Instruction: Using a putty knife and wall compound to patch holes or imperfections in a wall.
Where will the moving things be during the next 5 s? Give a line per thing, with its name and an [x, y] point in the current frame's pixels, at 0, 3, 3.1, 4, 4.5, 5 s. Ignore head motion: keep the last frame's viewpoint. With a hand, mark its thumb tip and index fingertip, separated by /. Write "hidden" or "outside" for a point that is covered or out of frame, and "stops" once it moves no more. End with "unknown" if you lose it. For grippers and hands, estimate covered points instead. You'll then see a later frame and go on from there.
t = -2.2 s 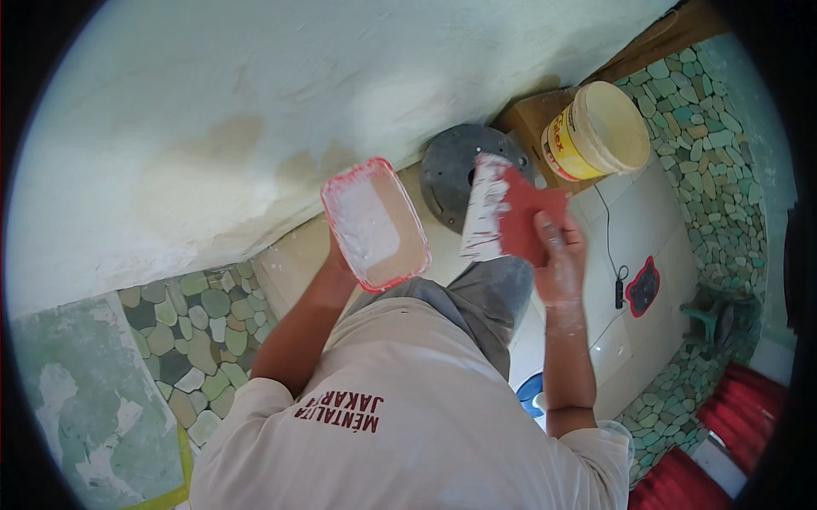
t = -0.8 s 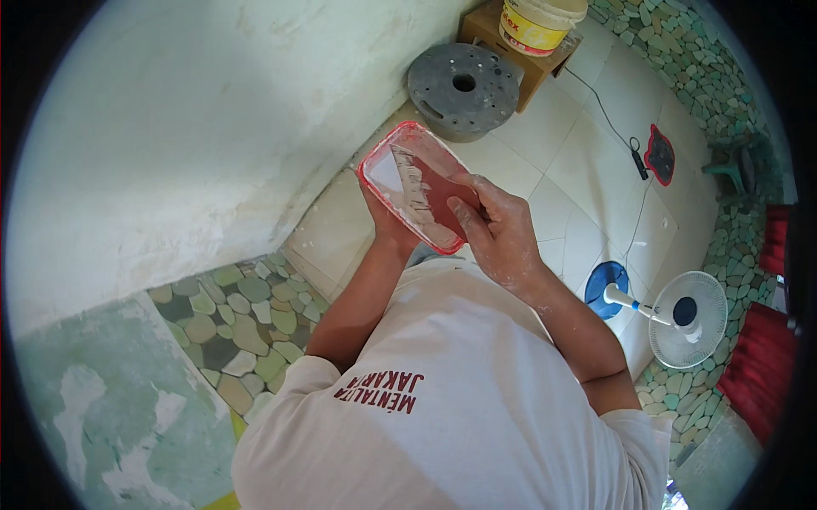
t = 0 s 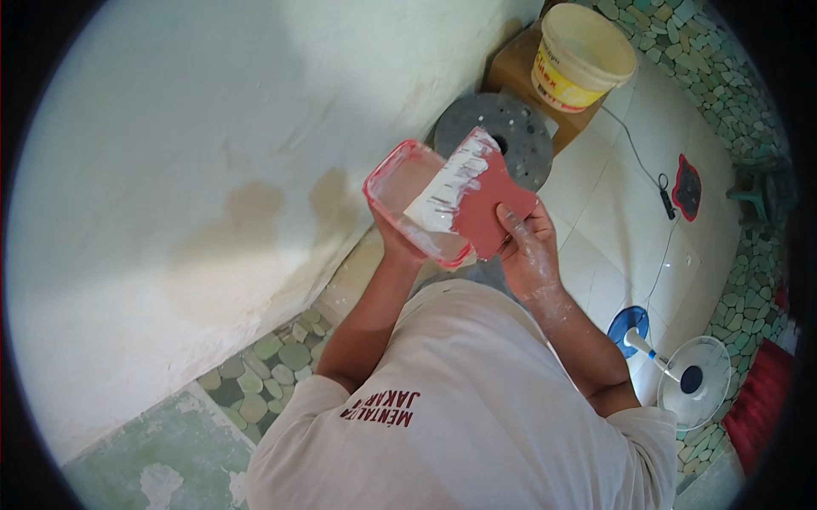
red plastic tub of wall compound: [408, 201] hidden hidden [398, 95] [314, 236] [303, 296]
red putty knife: [472, 195] [463, 84] [472, 85] [457, 52] [291, 264] [308, 347]
right hand: [505, 207]/[502, 192] [464, 87]/[463, 83] [478, 89]/[475, 85] [482, 57]/[471, 48] [310, 263]/[296, 248] [327, 357]/[317, 339]

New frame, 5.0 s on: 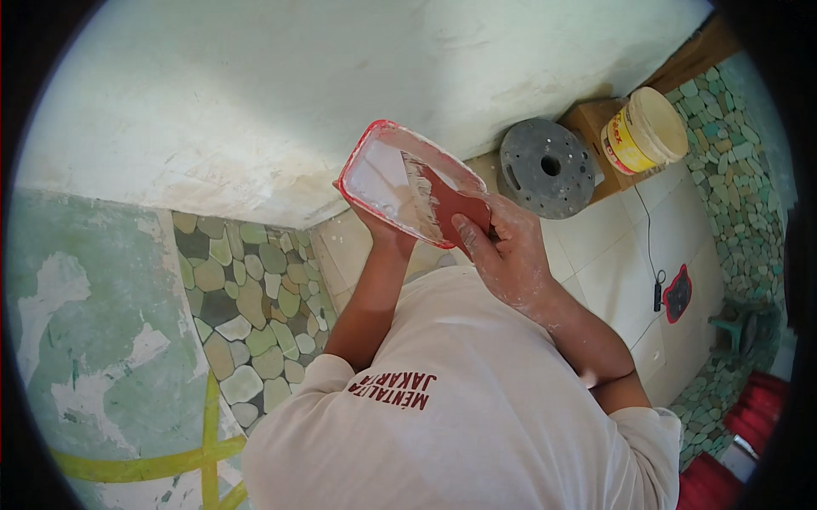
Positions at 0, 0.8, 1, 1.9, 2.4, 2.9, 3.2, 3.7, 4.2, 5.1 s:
red plastic tub of wall compound: [403, 182] [424, 300] [414, 315] [285, 303] [289, 301] [285, 270] [277, 257] [263, 269] stops
red putty knife: [443, 204] [475, 333] [465, 329] [297, 286] [291, 253] [339, 203] [352, 199] [306, 174] [339, 178] [342, 165]
left hand: [340, 182]/[378, 147] [377, 298]/[424, 257] [357, 315]/[406, 264] [259, 297]/[269, 270] [270, 289]/[290, 271] [273, 255]/[296, 243] [267, 245]/[289, 235] [250, 255]/[273, 245] [249, 256]/[274, 248] [251, 259]/[276, 251]
right hand: [463, 220]/[460, 199] [486, 348]/[484, 331] [490, 341]/[488, 325] [313, 296]/[308, 277] [303, 263]/[301, 246] [347, 214]/[347, 202] [351, 210]/[354, 200] [298, 190]/[306, 177] [331, 191]/[340, 179] [334, 168]/[339, 161]

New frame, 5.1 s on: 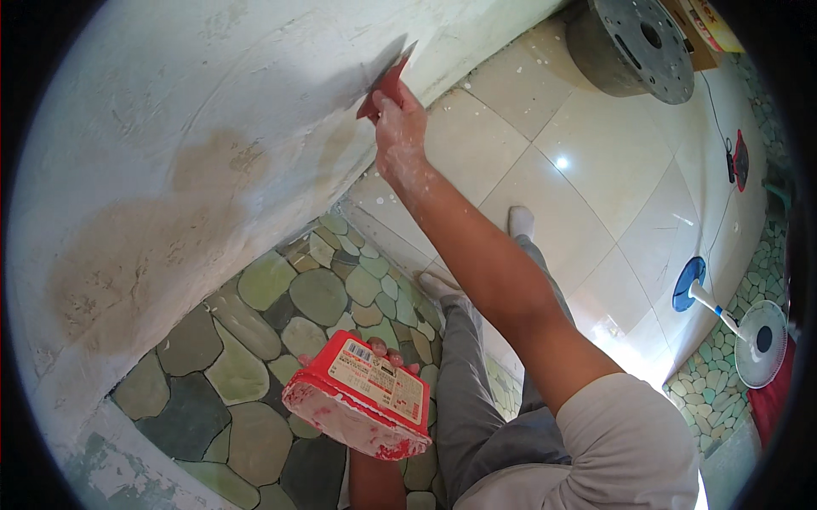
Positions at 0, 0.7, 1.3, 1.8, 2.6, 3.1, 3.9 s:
red plastic tub of wall compound: [359, 397] [363, 393] [370, 395] [376, 400] [372, 407] stops
red putty knife: [387, 82] [367, 98] [393, 80] [407, 88] [414, 100] [400, 101] [387, 110]
left hand: [307, 366]/[354, 338] [307, 357]/[373, 340] [302, 360]/[382, 354] [313, 373]/[388, 361] [320, 371]/[370, 350] stops
right hand: [374, 92]/[376, 76] [371, 120]/[374, 92] [388, 115]/[389, 95] [404, 111]/[406, 90] [410, 110]/[408, 98] [399, 117]/[392, 111] [392, 128]/[387, 122]

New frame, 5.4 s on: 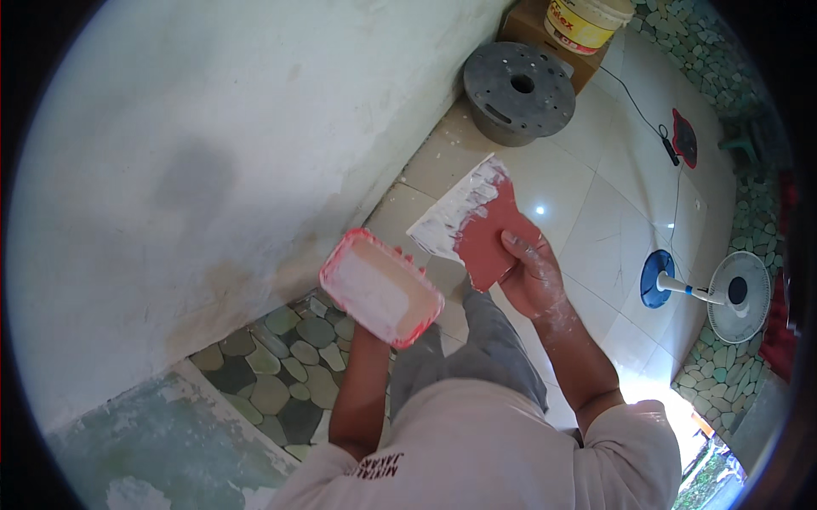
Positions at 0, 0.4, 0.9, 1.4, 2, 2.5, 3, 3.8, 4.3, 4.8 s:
red plastic tub of wall compound: [380, 289] [468, 238] [432, 224] [387, 204] [344, 253] [283, 302] [306, 326] [311, 328] [311, 320] [305, 321]
red putty knife: [472, 223] [595, 215] [487, 246] [397, 253] [467, 247] [483, 210] [477, 203] [485, 223] [477, 222] [432, 201]
left hand: [344, 276]/[377, 249] [413, 219]/[452, 191] [383, 205]/[435, 181] [324, 192]/[392, 172] [302, 214]/[354, 196] [270, 270]/[305, 258] [290, 293]/[328, 280] [301, 294]/[339, 277] [306, 286]/[345, 273] [271, 279]/[328, 273]
right hand: [508, 231]/[494, 210] [624, 234]/[612, 202] [516, 295]/[508, 258] [420, 295]/[421, 251] [496, 286]/[501, 243] [502, 235]/[500, 210] [492, 222]/[487, 204] [499, 244]/[495, 228] [487, 238]/[482, 225] [441, 216]/[438, 206]

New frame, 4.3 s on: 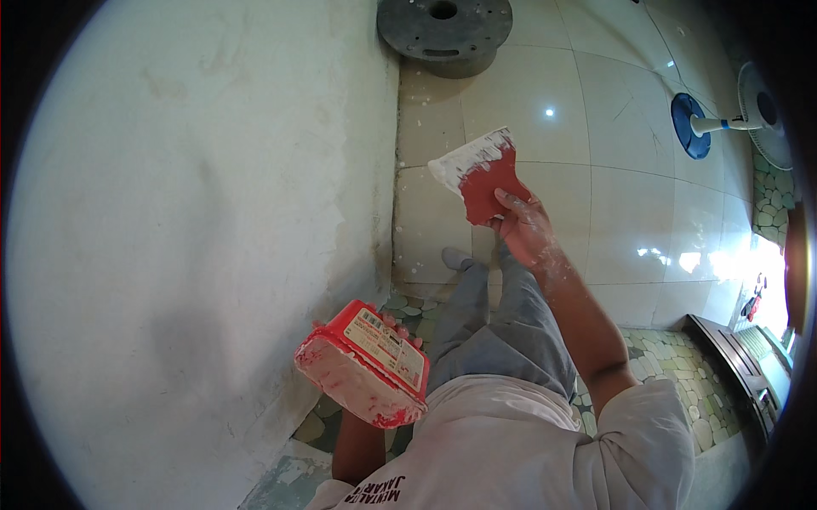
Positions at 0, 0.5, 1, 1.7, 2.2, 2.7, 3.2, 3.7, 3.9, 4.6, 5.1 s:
red plastic tub of wall compound: [363, 365] [360, 367] [370, 359] [368, 371] [373, 375] [372, 373] [373, 374] [376, 382] stops
red putty knife: [480, 176] [430, 178] [409, 173] [327, 168] [361, 120] [363, 183] [365, 139] [353, 169] [379, 183] [357, 155] [356, 190]
left hand: [343, 336]/[373, 304] [313, 341]/[358, 313] [316, 343]/[359, 306] [315, 354]/[364, 317] [322, 355]/[372, 323] [325, 357]/[371, 321] [326, 360]/[372, 323] [334, 365]/[373, 332] [337, 366]/[374, 333] [345, 366]/[381, 336] [343, 367]/[380, 340]
right hand: [499, 188]/[489, 176] [446, 188]/[438, 178] [420, 180]/[416, 171] [340, 183]/[336, 168] [369, 135]/[364, 123] [377, 191]/[369, 182] [376, 149]/[371, 139] [373, 177]/[359, 165] [387, 193]/[380, 184] [368, 173]/[362, 163] [364, 198]/[359, 191]

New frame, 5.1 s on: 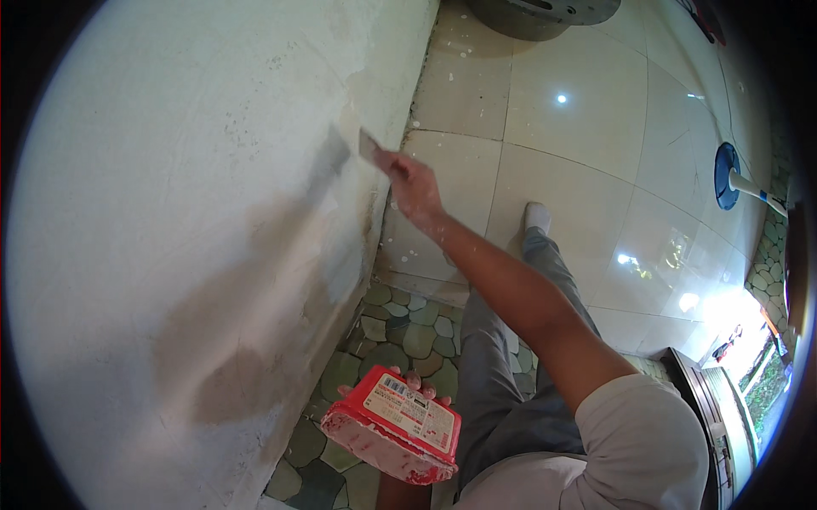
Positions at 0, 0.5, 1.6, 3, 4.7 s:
red plastic tub of wall compound: [392, 425] [394, 424] [406, 394] [418, 471] [439, 404]
red putty knife: [374, 150] [350, 152] [675, 227] [360, 118] [514, 446]
left hand: [341, 391]/[397, 370] [341, 391]/[396, 367] [368, 373]/[408, 335] [377, 447]/[411, 412] [421, 402]/[427, 371]
right hand: [384, 163]/[378, 152] [362, 171]/[357, 152] [725, 258]/[683, 188] [366, 130]/[368, 104] [550, 467]/[543, 426]

